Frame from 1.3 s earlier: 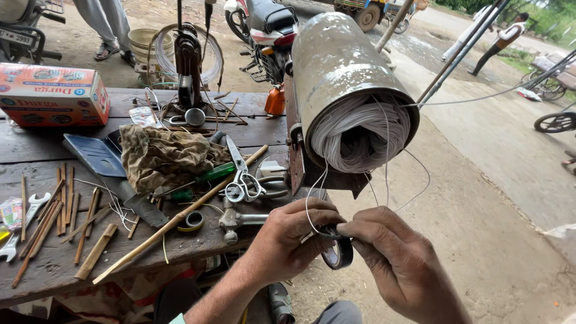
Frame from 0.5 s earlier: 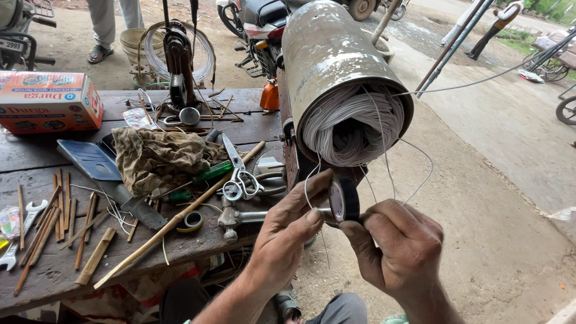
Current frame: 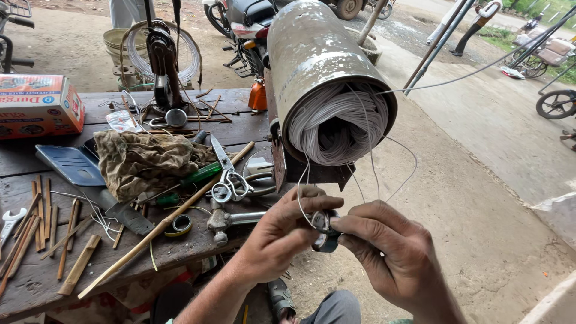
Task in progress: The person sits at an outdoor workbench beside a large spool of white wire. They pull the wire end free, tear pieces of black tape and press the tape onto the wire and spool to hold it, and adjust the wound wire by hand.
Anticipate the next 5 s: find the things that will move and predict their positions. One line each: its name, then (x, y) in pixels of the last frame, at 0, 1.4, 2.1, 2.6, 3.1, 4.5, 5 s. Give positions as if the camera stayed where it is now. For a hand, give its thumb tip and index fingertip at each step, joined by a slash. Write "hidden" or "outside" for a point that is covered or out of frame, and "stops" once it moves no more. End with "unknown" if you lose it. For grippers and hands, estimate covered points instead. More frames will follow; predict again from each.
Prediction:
black electrical tape roll: (325, 231) (317, 249) (326, 213) (313, 245) (298, 254) (310, 227) (309, 251)
white lead wires with taped splice: (322, 230) (315, 231) (310, 217) (310, 233) (312, 232) (327, 233) (321, 232)
left hand: (322, 233)/(338, 201) (308, 239)/(327, 213) (308, 217)/(325, 189) (310, 236)/(328, 209) (306, 241)/(316, 257) (297, 213)/(322, 221) (319, 285)/(301, 209)
right hand: (339, 241)/(336, 225) (332, 240)/(326, 224) (318, 238)/(333, 225) (325, 247)/(321, 232) (318, 255)/(323, 230) (311, 251)/(325, 222) (331, 233)/(338, 232)

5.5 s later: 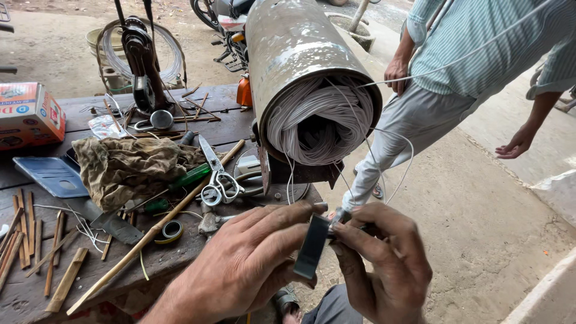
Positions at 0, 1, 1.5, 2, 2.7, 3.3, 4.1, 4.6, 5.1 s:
black electrical tape roll: (311, 246) (320, 269) (293, 271) (323, 224) (327, 272) (328, 233) (306, 218) (323, 236) (336, 249)
white lead wires with taped splice: (333, 225) (328, 245) (331, 244) (333, 237) (335, 239) (334, 233) (332, 236) (333, 229) (338, 225)
left hand: (296, 270)/(306, 228) (301, 247)/(304, 200) (280, 259)/(303, 223) (288, 244)/(304, 219) (305, 238)/(325, 216) (303, 241)/(306, 221) (297, 247)/(307, 234) (302, 244)/(309, 223) (305, 229)/(317, 216)
right hand: (331, 246)/(338, 232) (322, 260)/(317, 239) (310, 284)/(300, 260) (303, 257)/(309, 197) (336, 262)/(335, 244) (311, 228)/(316, 206) (306, 245)/(331, 195) (328, 243)/(317, 208) (334, 234)/(328, 215)

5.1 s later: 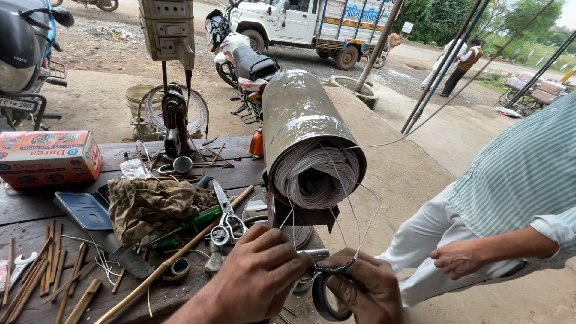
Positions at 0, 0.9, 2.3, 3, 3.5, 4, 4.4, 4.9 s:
black electrical tape roll: (332, 295) (315, 272) (322, 292) (302, 257) (339, 261) (334, 242) (328, 282) (317, 281)
white lead wires with taped splice: (332, 269) (319, 272) (322, 273) (316, 268) (325, 256) (348, 246) (325, 260) (328, 266)
left hand: (302, 272)/(313, 259) (298, 284)/(303, 261) (303, 284)/(307, 268) (293, 271)/(288, 267) (316, 263)/(316, 259) (312, 269)/(307, 268) (305, 275)/(303, 268) (299, 284)/(311, 262)
right hand: (331, 280)/(326, 260) (312, 279)/(304, 246) (324, 284)/(319, 263) (316, 282)/(331, 246) (347, 240)/(343, 228) (347, 230)/(336, 220) (331, 260)/(318, 249) (351, 292)/(328, 254)

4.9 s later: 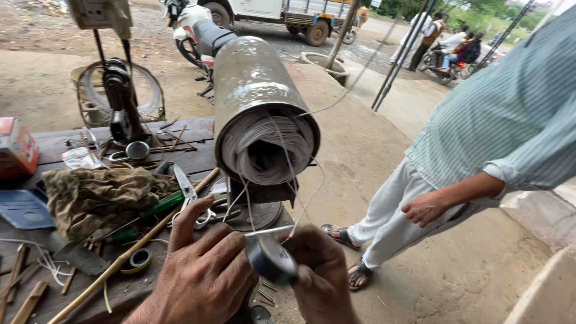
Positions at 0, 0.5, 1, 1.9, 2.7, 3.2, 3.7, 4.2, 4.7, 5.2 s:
black electrical tape roll: (272, 260) (274, 249) (297, 258) (308, 232) (275, 247) (288, 257) (279, 238) (260, 221) (287, 250) (302, 259)
white lead wires with taped splice: (284, 244) (275, 240) (271, 234) (284, 221) (272, 238) (268, 237) (276, 231) (276, 229) (275, 239) (274, 237)
left hand: (255, 265)/(265, 242) (257, 259)/(260, 249) (253, 248)/(259, 228) (256, 221)/(263, 223) (261, 258)/(258, 248) (248, 246)/(251, 232) (262, 254)/(257, 249) (262, 255)/(257, 244) (258, 257)/(263, 233) (247, 237)/(255, 228)
right hand: (305, 268)/(284, 231) (292, 237)/(265, 223) (310, 239)/(289, 232) (314, 206)/(299, 206) (293, 221)/(264, 224) (294, 231)/(275, 227) (306, 237)/(287, 206) (273, 224)/(280, 221) (296, 236)/(276, 223) (312, 237)/(292, 230)

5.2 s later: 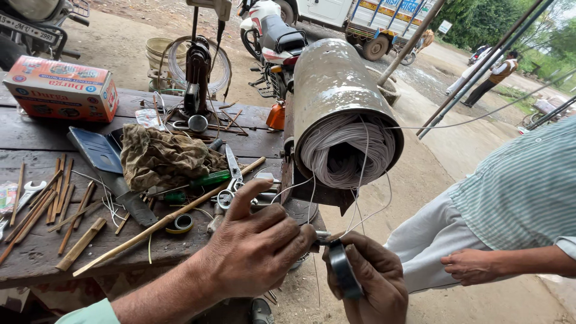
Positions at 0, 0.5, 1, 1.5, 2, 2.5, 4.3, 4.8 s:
black electrical tape roll: (344, 270) (319, 225) (338, 266) (364, 210) (340, 253) (328, 270) (336, 222) (323, 237)
white lead wires with taped splice: (327, 241) (334, 238) (323, 238) (329, 233) (326, 232) (308, 236) (311, 217) (333, 228)
left hand: (300, 234)/(310, 228) (305, 254)/(316, 239) (309, 249)/(312, 223) (323, 236)/(330, 195) (326, 245)/(352, 214) (328, 256)/(336, 258) (319, 225)/(328, 229) (318, 244)/(329, 219)
right hand: (358, 252)/(339, 239) (333, 241)/(330, 232) (357, 271)/(349, 250) (373, 237)/(387, 210) (363, 240)/(358, 227) (347, 245)/(336, 230) unknown

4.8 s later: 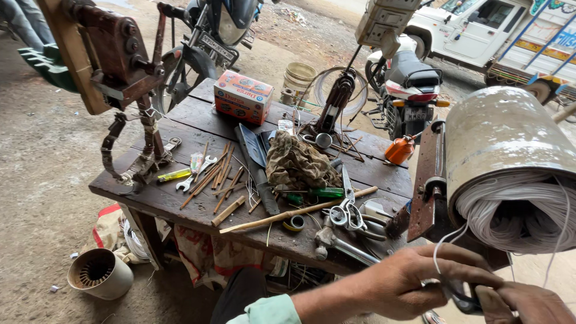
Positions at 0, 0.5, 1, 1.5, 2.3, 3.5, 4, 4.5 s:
black electrical tape roll: (469, 299) (441, 318) (460, 294) outside outside hidden hidden (437, 311)
white lead wires with taped splice: (459, 293) (441, 293) (447, 299) (438, 303) (446, 304) (451, 295) stops
left hand: (460, 304)/(480, 282) (445, 307)/outside (456, 318)/(482, 264) (441, 322)/outside (446, 315)/(465, 300) (435, 314)/(443, 307) unknown
right hand: (482, 290)/(493, 296) (477, 323)/(476, 303) (478, 298)/(497, 320) outside/(467, 307) outside/(468, 312) (446, 300)/(455, 287) unknown

